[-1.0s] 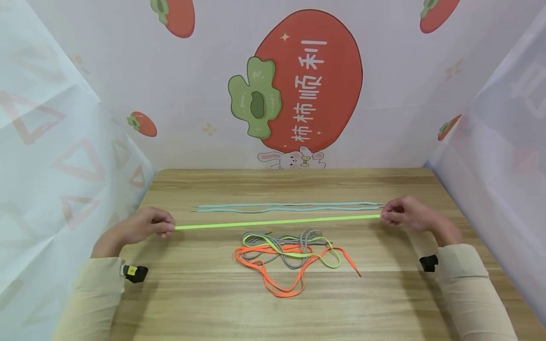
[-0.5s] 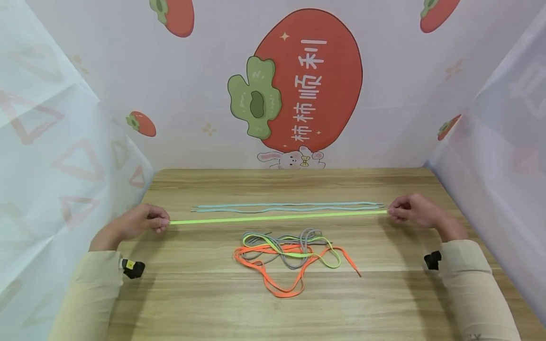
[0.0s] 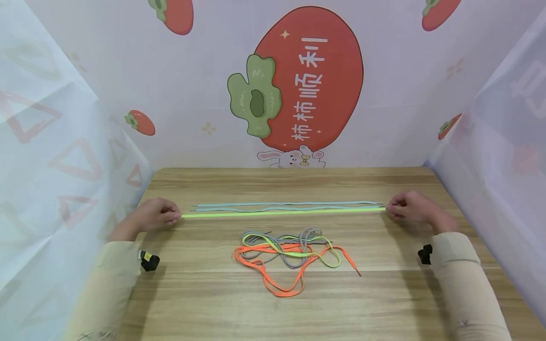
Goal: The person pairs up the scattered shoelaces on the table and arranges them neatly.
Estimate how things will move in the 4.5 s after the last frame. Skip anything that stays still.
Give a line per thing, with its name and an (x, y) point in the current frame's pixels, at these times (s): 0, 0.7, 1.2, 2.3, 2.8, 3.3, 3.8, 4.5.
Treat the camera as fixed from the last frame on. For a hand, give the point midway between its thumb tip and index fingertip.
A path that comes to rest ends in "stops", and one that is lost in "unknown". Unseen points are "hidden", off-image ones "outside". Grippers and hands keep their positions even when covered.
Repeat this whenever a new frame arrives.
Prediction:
left hand: (172, 219) (183, 219) (184, 219) (199, 214) (241, 225) (277, 250) (286, 259) (291, 256)
right hand: (386, 212) (382, 213) (382, 214) (365, 209) (330, 226) (304, 250) (300, 257) (294, 258)

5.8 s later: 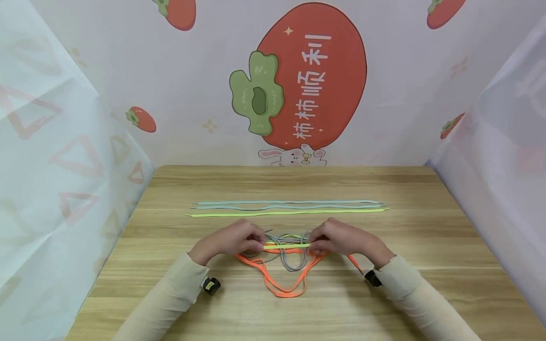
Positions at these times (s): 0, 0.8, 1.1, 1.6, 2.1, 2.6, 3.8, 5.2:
neon green shoelace: (286, 246) (282, 244) (281, 244) (283, 241) (285, 237) (284, 232) (282, 225) (285, 218)
left hand: (257, 251) (228, 251) (218, 251) (207, 249) (203, 247) (195, 245) (168, 237) (174, 224)
right hand: (309, 252) (327, 249) (335, 249) (351, 244) (360, 237) (366, 231) (389, 222) (388, 217)

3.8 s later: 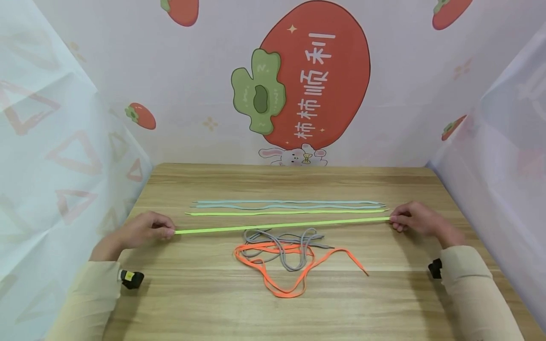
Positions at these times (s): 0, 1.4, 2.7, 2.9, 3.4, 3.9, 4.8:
left hand: (168, 236) (173, 223) (173, 219) (175, 218) (221, 219) (262, 236) (273, 234)
right hand: (389, 224) (388, 218) (389, 216) (390, 212) (350, 208) (306, 222) (276, 236)

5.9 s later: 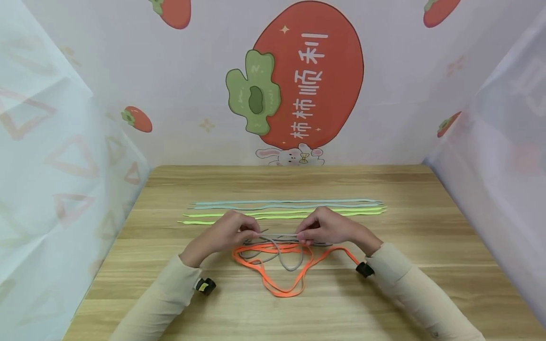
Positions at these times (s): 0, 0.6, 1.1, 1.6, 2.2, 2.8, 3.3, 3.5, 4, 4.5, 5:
gray round shoelace: (279, 235) (278, 238) (279, 238) (278, 238) (276, 233) (276, 230) (279, 226) (281, 223) (285, 217) (285, 209) (286, 198)
left hand: (255, 238) (227, 245) (209, 250) (187, 248) (170, 242) (155, 237) (147, 234) (146, 233) (145, 232) (132, 225) (124, 208)
right hand: (293, 239) (323, 241) (344, 238) (362, 235) (374, 230) (388, 229) (404, 222) (409, 216) (415, 204) (429, 197) (444, 189)

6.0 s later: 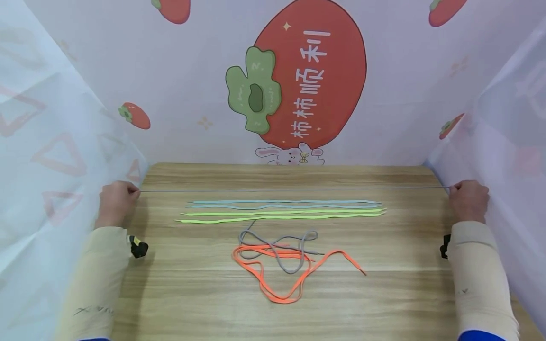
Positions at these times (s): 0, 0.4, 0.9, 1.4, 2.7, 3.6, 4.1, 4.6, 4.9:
gray round shoelace: (290, 273) (290, 273) (290, 273) (290, 273) (290, 273) (290, 273) (288, 264) (287, 251) (283, 249)
left hand: (132, 192) (141, 193) (147, 195) (150, 198) (228, 213) (279, 270) (283, 262) (278, 256) (270, 252)
right hand: (452, 190) (445, 191) (437, 196) (429, 196) (338, 212) (292, 268) (289, 271) (287, 258) (288, 255)

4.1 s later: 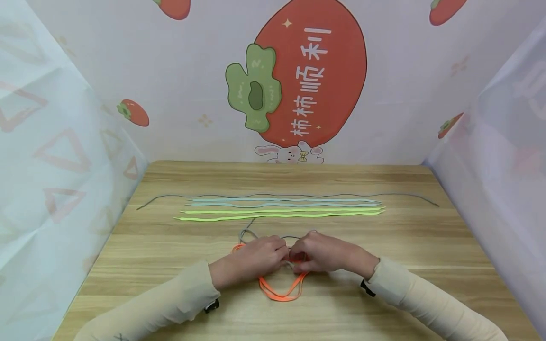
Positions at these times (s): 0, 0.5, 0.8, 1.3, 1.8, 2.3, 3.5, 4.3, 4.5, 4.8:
gray round shoelace: (288, 262) (286, 249) (283, 247) (279, 246) (277, 245) (277, 243) (276, 233) (284, 229) (287, 228) (291, 224)
left hand: (282, 260) (278, 254) (270, 250) (251, 248) (234, 248) (223, 248) (186, 237) (171, 235) (172, 234) (167, 232)
right hand: (288, 269) (286, 256) (288, 253) (297, 252) (310, 250) (322, 247) (358, 236) (387, 233) (395, 231) (407, 223)

